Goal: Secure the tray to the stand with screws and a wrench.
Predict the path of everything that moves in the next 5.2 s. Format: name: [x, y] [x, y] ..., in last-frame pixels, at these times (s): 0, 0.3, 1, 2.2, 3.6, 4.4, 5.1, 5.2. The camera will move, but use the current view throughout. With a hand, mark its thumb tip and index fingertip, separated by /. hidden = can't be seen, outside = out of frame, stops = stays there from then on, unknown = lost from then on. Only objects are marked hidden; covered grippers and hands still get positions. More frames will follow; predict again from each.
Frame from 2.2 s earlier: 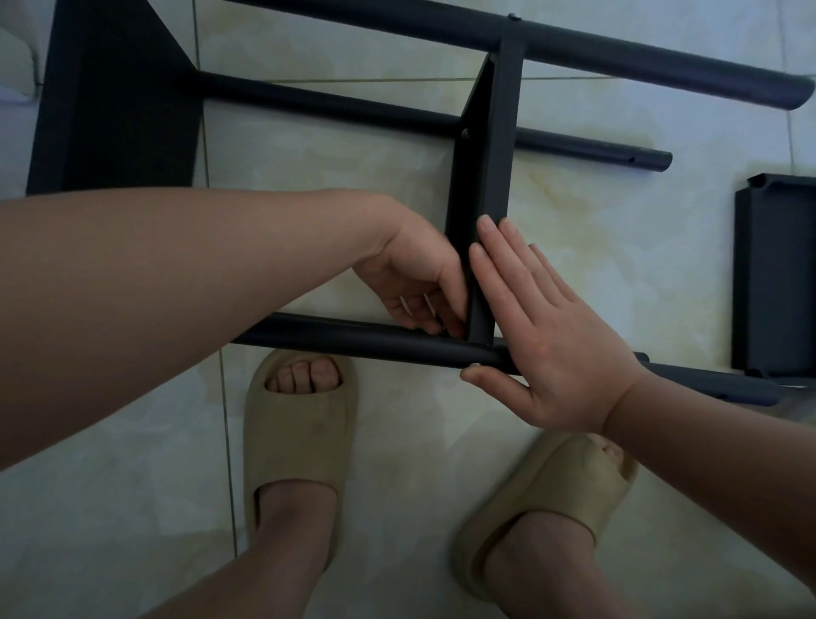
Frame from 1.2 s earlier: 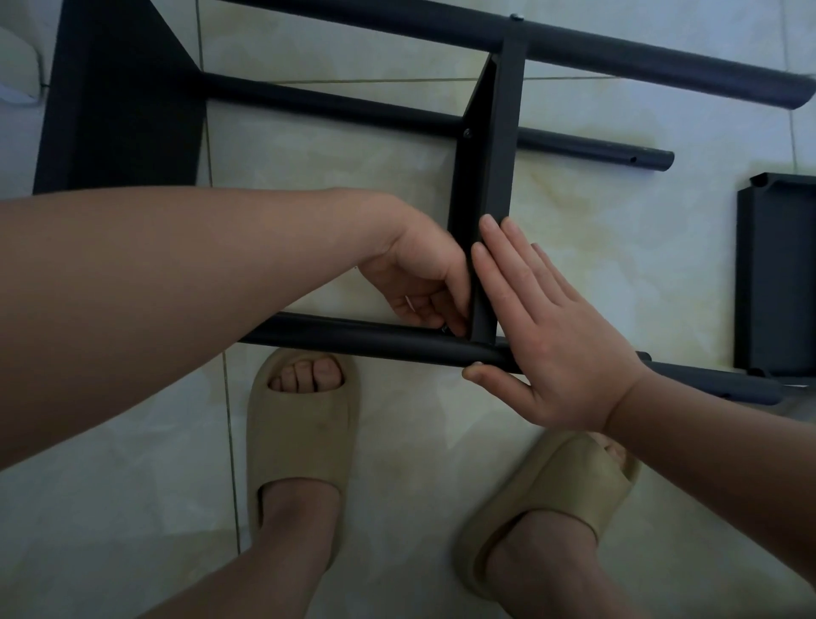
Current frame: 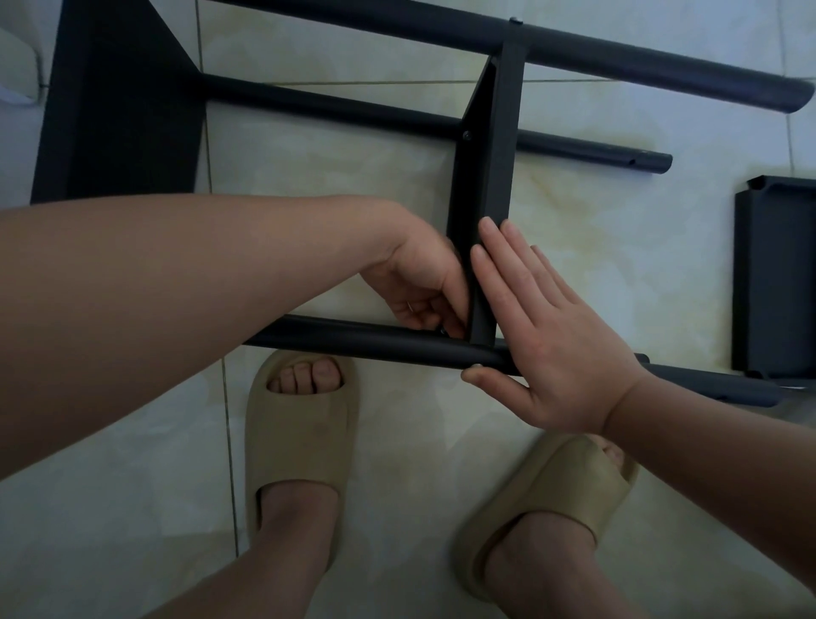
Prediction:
left hand: [463, 329]/[469, 338] [457, 330]/[471, 334] [463, 327]/[471, 337] [463, 330]/[469, 337] [461, 329]/[469, 339] [457, 315]/[464, 324] [565, 85]/[605, 18] [573, 85]/[612, 28]
right hand: [461, 354]/[482, 243] [461, 355]/[483, 244] [461, 354]/[483, 243] [461, 354]/[483, 243] [460, 354]/[482, 243] [461, 356]/[480, 246] [556, 312]/[543, 264] [557, 330]/[539, 290]

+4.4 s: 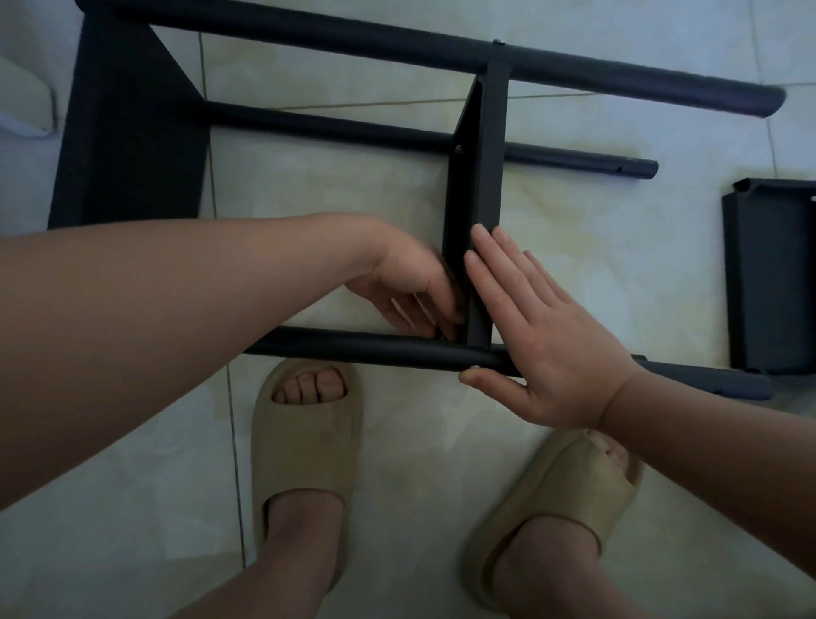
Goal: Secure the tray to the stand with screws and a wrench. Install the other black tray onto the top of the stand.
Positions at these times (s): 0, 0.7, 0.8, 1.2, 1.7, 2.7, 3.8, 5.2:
black shelf stand with four poles: [474, 211] [452, 226] [448, 231] [446, 225] [518, 72] outside outside outside
black rectangular tray: [778, 277] [778, 277] [778, 277] [778, 277] [778, 277] [778, 277] [778, 277] outside
left hand: [454, 321]/[462, 330] [545, 100]/[580, 38] [553, 100]/[587, 48] [538, 57]/[592, 34] unknown
right hand: [459, 360]/[473, 253] [548, 313]/[534, 268] [550, 331]/[532, 294] [536, 361]/[528, 342] [799, 271]/[763, 226] unknown

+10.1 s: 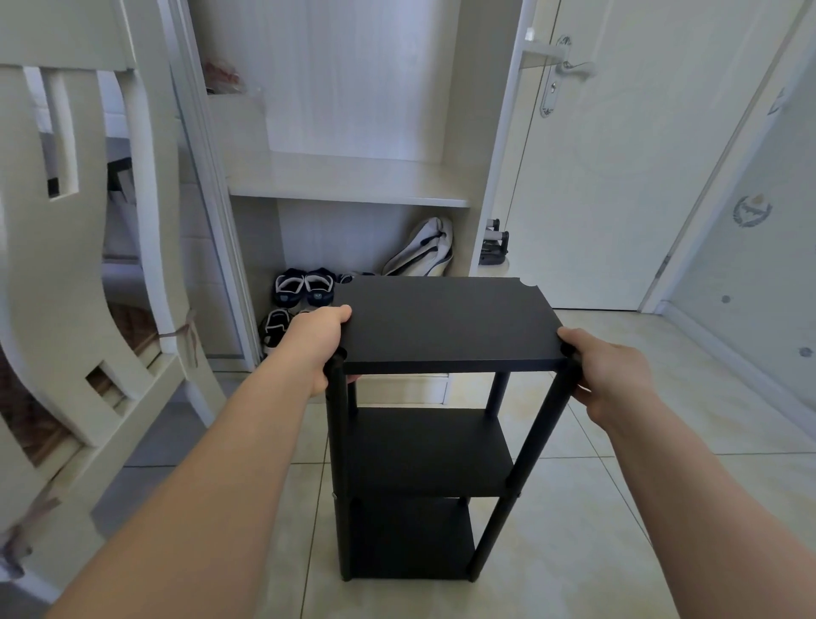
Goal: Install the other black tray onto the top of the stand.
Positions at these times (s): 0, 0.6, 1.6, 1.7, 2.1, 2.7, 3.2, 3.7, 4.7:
left hand: [350, 310]/[349, 321] [350, 307]/[353, 319] [350, 303]/[333, 316] [348, 307]/[329, 319] [348, 301]/[333, 314] [352, 310]/[338, 323] [353, 312]/[338, 325] stops
right hand: [556, 331]/[569, 348] [557, 321]/[562, 338] [556, 315]/[569, 335] [556, 315]/[569, 334] [555, 306]/[570, 318] [548, 326]/[563, 339] [549, 334]/[565, 347] [547, 335]/[560, 347] [547, 337]/[553, 351]

